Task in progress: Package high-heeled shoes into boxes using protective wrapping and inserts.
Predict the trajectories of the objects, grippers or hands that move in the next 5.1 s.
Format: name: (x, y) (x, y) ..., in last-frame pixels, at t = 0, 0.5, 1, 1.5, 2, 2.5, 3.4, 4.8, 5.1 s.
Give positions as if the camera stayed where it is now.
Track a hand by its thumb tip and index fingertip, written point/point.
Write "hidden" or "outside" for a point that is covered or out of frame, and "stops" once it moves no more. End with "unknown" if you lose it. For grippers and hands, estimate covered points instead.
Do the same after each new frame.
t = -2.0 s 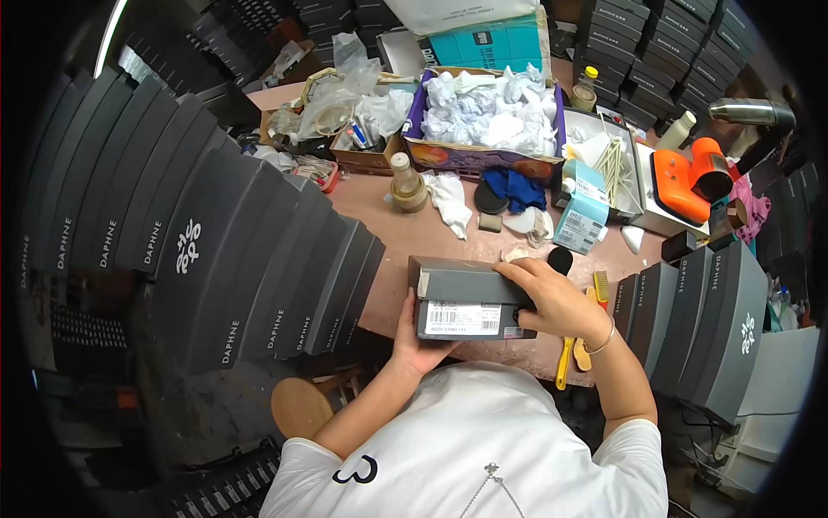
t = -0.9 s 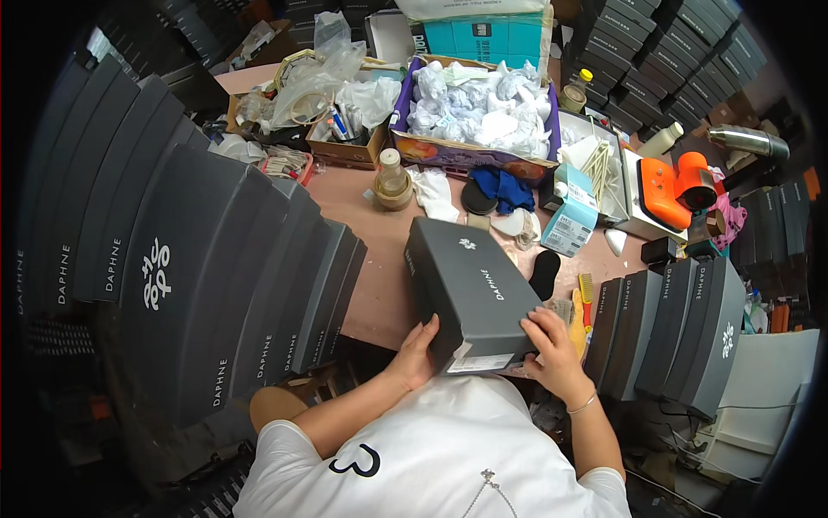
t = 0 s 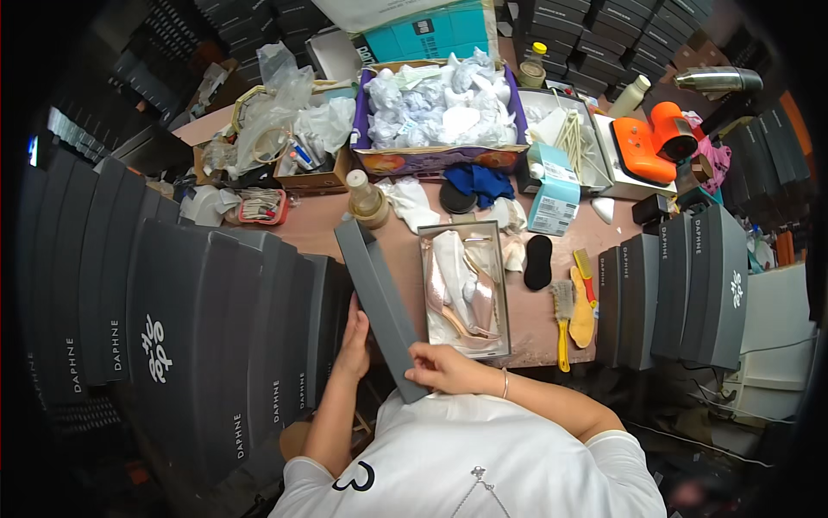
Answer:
gray Daphne shoebox lid: (380, 308) (410, 296) (487, 269) (547, 326) (572, 478) outside outside outside outside
stack of gray shoeboxes and lids: hidden hidden hidden hidden (677, 493) (677, 493) (677, 493) outside outside
left hand: (366, 312)/(358, 288) (359, 302)/(340, 270) (402, 303)/(378, 272) (403, 331)/(382, 296) (475, 390)/(486, 355) (525, 480)/(544, 455) (630, 505)/(634, 488) (633, 512)/(631, 510) (637, 514)/(633, 509)
right hand: (406, 375)/(417, 369) (455, 341)/(461, 305) (483, 322)/(476, 314) (499, 349)/(494, 328) (500, 444)/(501, 429) (515, 505)/(511, 495) outside outside outside

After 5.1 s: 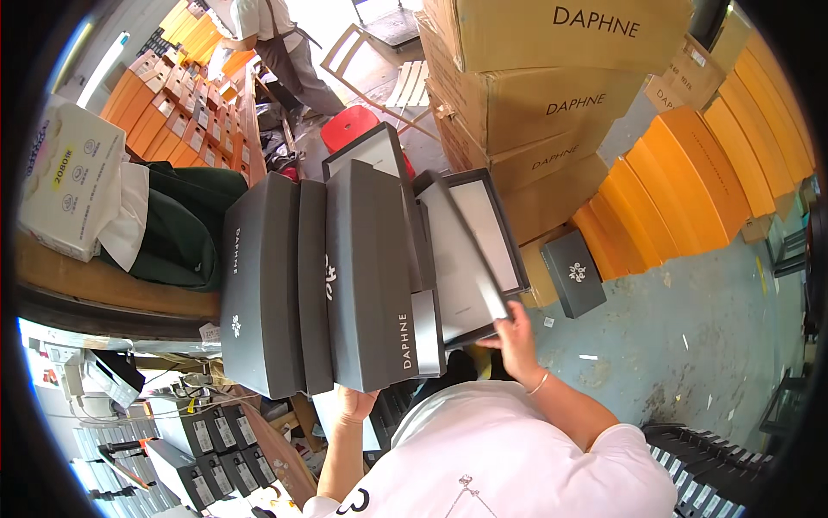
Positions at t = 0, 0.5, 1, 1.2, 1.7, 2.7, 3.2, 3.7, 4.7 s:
gray Daphne shoebox lid: (486, 231) (486, 231) (486, 231) (486, 231) (486, 231) (480, 230) (583, 434) outside outside
gray Daphne shoebox lid: (458, 263) (498, 217) (467, 220) (443, 219) (510, 295) (402, 484) outside outside outside
stack of gray shoeboxes and lids: (323, 282) (328, 273) (324, 265) (322, 266) (315, 271) (315, 271) (315, 271) hidden hidden
left hand: (355, 367)/(367, 352) (376, 365)/(380, 350) (380, 358)/(382, 346) (383, 353)/(385, 340) (385, 360)/(410, 363) outside outside outside outside
right hand: (496, 321)/(496, 304) (556, 277)/(552, 265) (543, 278)/(539, 260) (527, 287)/(533, 261) (596, 236)/(615, 229) (523, 251)/(518, 254) (532, 444)/(525, 454) outside outside

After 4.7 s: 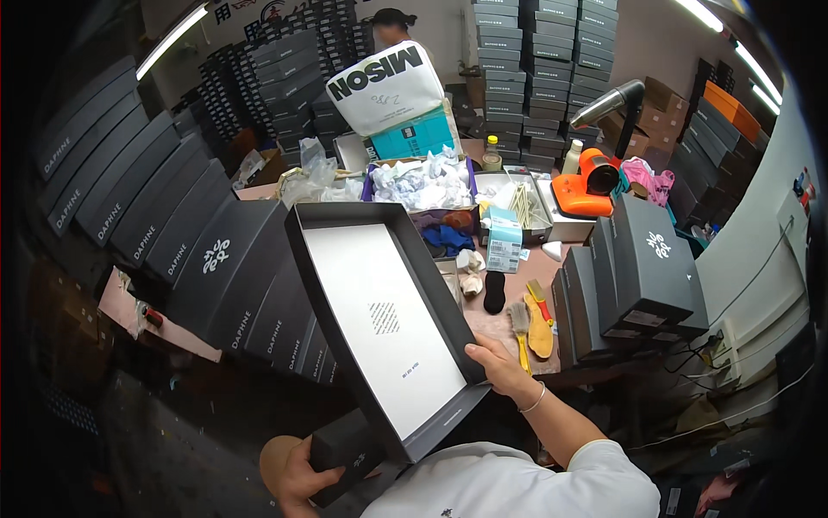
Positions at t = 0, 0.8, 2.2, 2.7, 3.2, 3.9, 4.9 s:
gray shoebox base: (428, 319) (428, 319) (449, 313) (432, 281) stops
gray Daphne shoebox lid: (388, 324) (444, 48) hidden hidden hidden hidden hidden
gray Daphne shoebox lid: (347, 453) (405, 311) (375, 325) (372, 296) stops
pink high-heeled shoe: hidden (454, 308) (454, 308) (457, 328) (424, 305) stops
crumpled white tissue paper: hidden hidden hidden hidden (454, 322) (427, 311) (431, 307)
left hand: (345, 472)/(334, 438) (382, 391)/(352, 373) (387, 384)/(388, 378) (433, 367)/(439, 352) (399, 265)/(415, 278) (411, 298)/(431, 304) (418, 304)/(437, 319)
right hand: (468, 347)/(450, 334) (447, 52)/(429, 58) (474, 358)/(474, 354) (455, 314)/(456, 309) (442, 311)/(431, 311) (432, 321)/(434, 298) (430, 315)/(441, 281)

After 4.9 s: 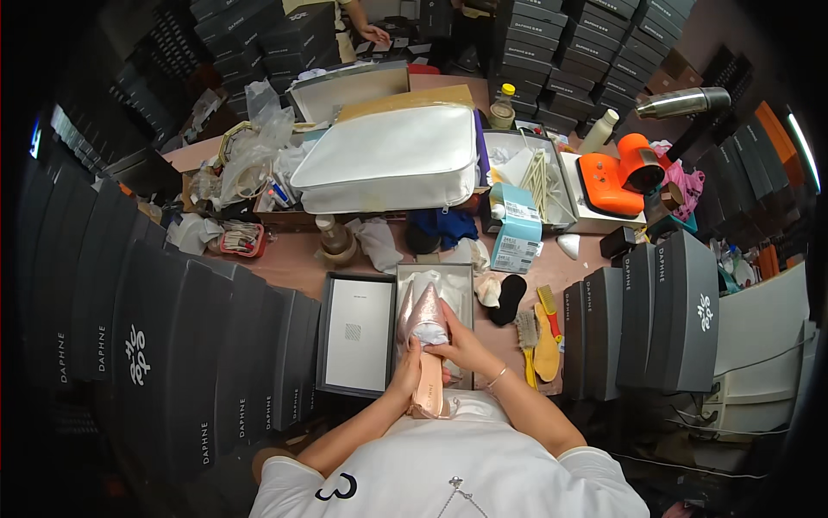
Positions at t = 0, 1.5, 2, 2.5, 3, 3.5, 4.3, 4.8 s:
pink high-heeled shoe: (428, 347) (355, 343) (374, 335) (369, 342) (339, 335) stops
pink high-heeled shoe: hidden (414, 334) (431, 371) stops
crumpled white tissue paper: (430, 334) (353, 329) (381, 321) (414, 330) (419, 334) (429, 341) (424, 340) (433, 316)
left hand: (414, 333)/(436, 344) (349, 332)/(368, 330) (349, 319)/(391, 318) (350, 330)/(385, 323) (421, 345)/(412, 312) (428, 345)/(405, 311) (399, 317)/(394, 299) (403, 316)/(408, 308)
right hand: (429, 346)/(442, 297) (435, 373)/(441, 364) (421, 347)/(428, 334) (431, 334)/(434, 336) (436, 333)/(430, 322) (451, 324)/(449, 322) (439, 337)/(444, 332) (469, 322)/(465, 329)

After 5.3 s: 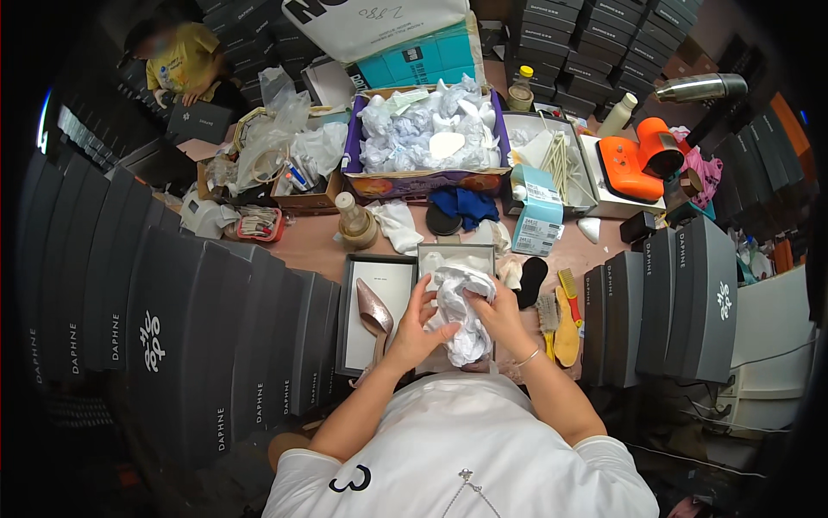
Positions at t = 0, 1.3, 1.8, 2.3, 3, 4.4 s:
crumpled white tissue paper: (462, 311) (455, 291) (454, 285) (425, 306) (415, 305) (391, 279)
left hand: (445, 309)/(437, 286) (415, 312)/(414, 304) (455, 309)/(438, 281) (395, 289)/(399, 284) (392, 294)/(397, 289) (434, 347)/(435, 351)
right hand: (460, 301)/(461, 284) (498, 289)/(492, 282) (449, 343)/(451, 322) (501, 315)/(505, 298) (443, 315)/(444, 302) (550, 277)/(538, 284)

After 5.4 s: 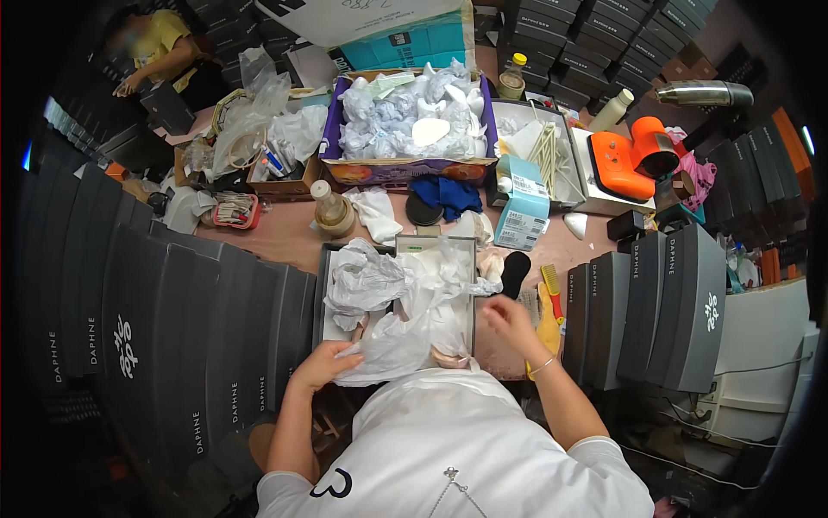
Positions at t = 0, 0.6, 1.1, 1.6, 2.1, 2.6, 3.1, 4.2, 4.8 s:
crumpled white tissue paper: (362, 280) (362, 280) (362, 280) (347, 277) (410, 131) (431, 134) stops
thin white wrapping sheet: (408, 330) (434, 311) (377, 316) (362, 353) (373, 315) (393, 309) (327, 283) (371, 276) (377, 270)
left hand: (367, 361)/(370, 357) (413, 284)/(420, 284) (337, 289)/(347, 287) (326, 330)/(338, 332) (342, 298)/(347, 288) (365, 288)/(373, 277) (270, 265)/(273, 251) (336, 282)/(341, 265) (357, 295)/(357, 281)
right hand: (475, 320)/(477, 311) (445, 322)/(443, 305) (471, 368)/(472, 366) (378, 289)/(362, 274) (390, 179)/(396, 150) (419, 294)/(426, 302) (419, 338)/(416, 316) (442, 328)/(445, 301) (442, 336)/(442, 324)

